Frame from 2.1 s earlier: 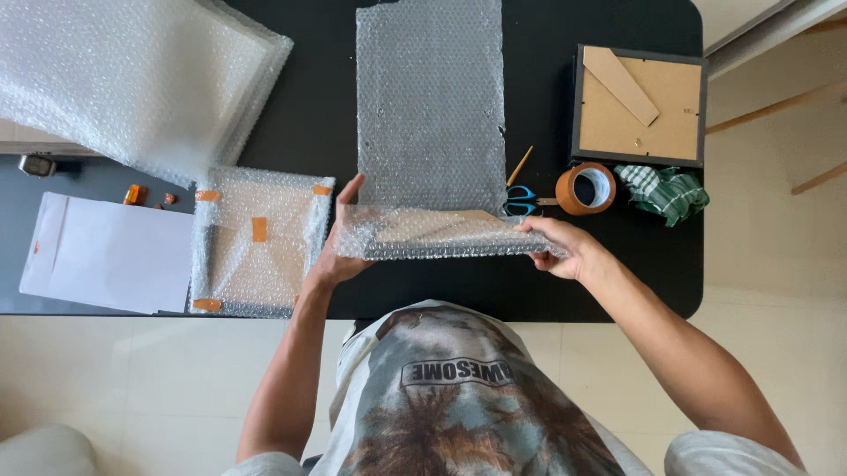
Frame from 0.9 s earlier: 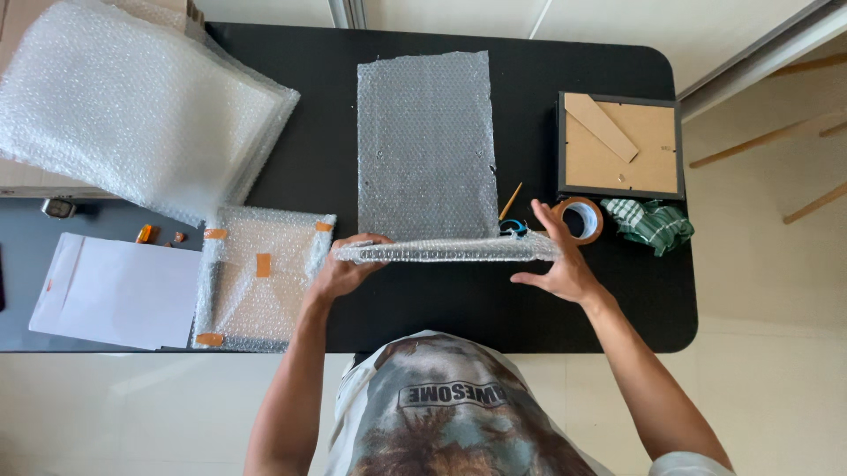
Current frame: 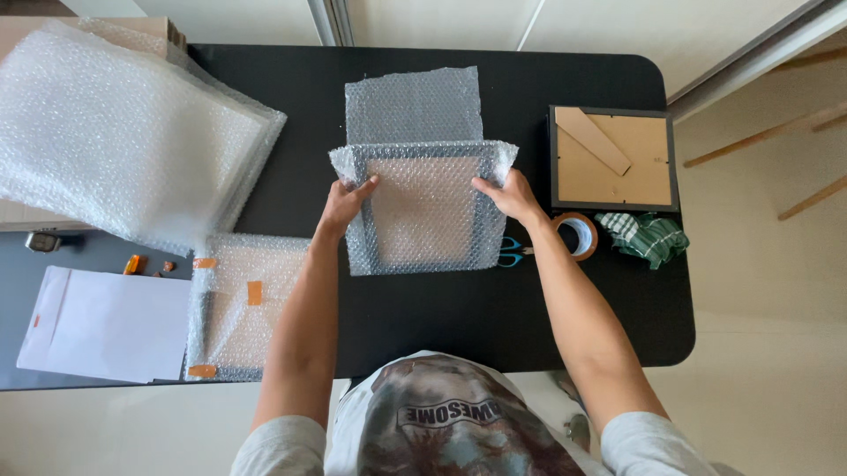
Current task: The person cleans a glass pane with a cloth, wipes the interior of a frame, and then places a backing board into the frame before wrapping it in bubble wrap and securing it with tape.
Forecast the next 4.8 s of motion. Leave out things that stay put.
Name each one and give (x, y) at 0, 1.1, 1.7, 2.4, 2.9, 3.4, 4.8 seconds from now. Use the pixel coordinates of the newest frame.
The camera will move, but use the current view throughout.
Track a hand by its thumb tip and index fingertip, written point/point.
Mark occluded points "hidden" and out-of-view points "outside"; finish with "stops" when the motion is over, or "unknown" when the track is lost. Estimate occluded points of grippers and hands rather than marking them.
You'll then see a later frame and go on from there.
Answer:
black picture frame with brown backing: (423, 210) (419, 263) (419, 275) (418, 272) (418, 274) stops
bubble wrap sheet: (421, 176) (418, 221) (418, 234) (413, 230) (416, 235) (418, 238) (423, 273)
left hand: (387, 175)/(378, 186) (382, 224)/(364, 233) (384, 233)/(352, 239) (352, 273)/(344, 252) (405, 296)/(402, 282) (408, 202)/(408, 194) (408, 258)/(416, 255)
right hand: (468, 180)/(494, 195) (454, 224)/(477, 228) (457, 233)/(476, 239) (493, 298)/(503, 282) (437, 301)/(439, 288) (431, 217)/(431, 206) (446, 260)/(438, 255)

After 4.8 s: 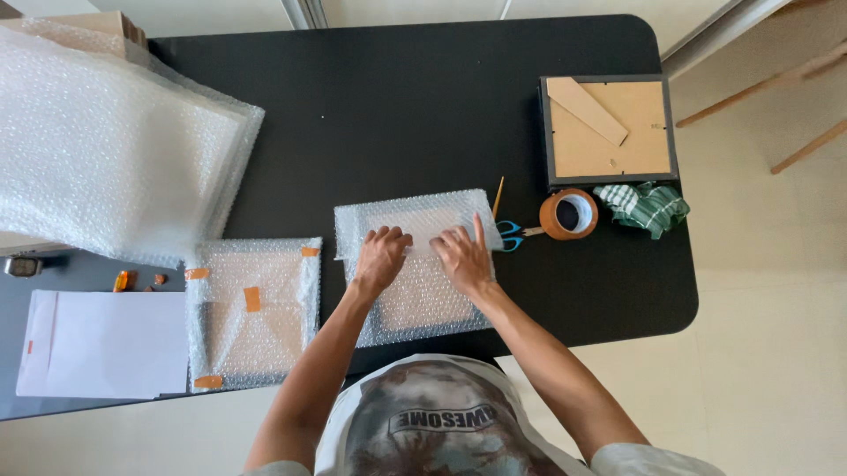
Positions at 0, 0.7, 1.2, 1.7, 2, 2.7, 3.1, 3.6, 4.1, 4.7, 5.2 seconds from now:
roll of brown packing tape: (568, 214) (568, 214) (568, 214) (546, 213) (432, 243) (430, 268) stops
left hand: (403, 250)/(410, 246) (402, 273)/(403, 270) (415, 289)/(411, 281) (415, 294)/(413, 280) (409, 302)/(410, 286) (414, 271)/(405, 247) (415, 278)/(416, 264) (415, 274)/(417, 270) (410, 272)/(413, 272) (416, 268)/(412, 267) (418, 277)/(419, 273)
right hand: (443, 250)/(433, 245) (433, 269)/(433, 270) (488, 262)/(487, 248) (538, 237)/(549, 225) (439, 269)/(442, 249) (422, 299)/(424, 279) (431, 300)/(448, 263) (439, 267)/(436, 262) stops

